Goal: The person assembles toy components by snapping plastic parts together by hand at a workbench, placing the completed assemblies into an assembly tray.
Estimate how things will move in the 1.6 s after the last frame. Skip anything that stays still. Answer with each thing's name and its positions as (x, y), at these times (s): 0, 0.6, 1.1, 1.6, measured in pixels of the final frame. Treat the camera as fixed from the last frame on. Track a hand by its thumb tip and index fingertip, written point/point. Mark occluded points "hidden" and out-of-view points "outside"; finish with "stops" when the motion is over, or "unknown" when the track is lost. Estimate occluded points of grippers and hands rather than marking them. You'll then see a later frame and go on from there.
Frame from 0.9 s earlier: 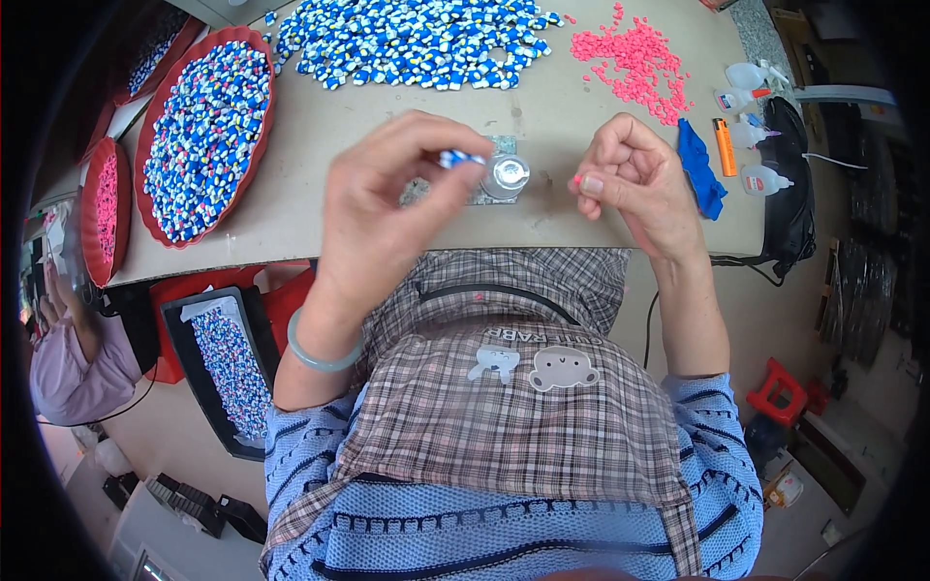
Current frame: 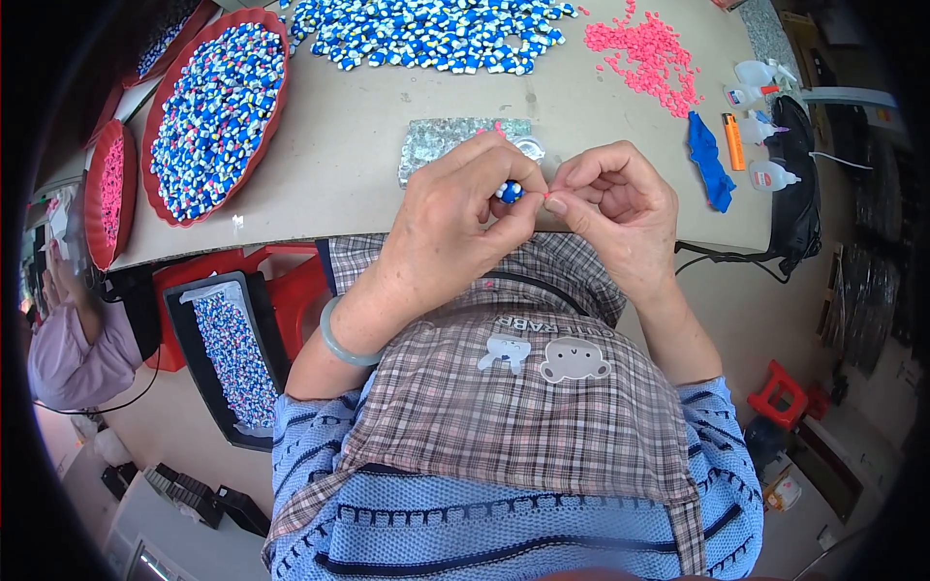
blue and white toy piece: (509, 190) (506, 191) (475, 169) (507, 171)
small pink plastic part: (546, 195) (550, 194) (550, 153) (556, 162)
left hand: (531, 196)/(528, 188) (528, 198)/(524, 184) (473, 181)/(493, 154) (501, 184)/(505, 156)
right hand: (553, 199)/(569, 177) (562, 194)/(585, 163) (556, 148)/(585, 128) (565, 157)/(594, 129)

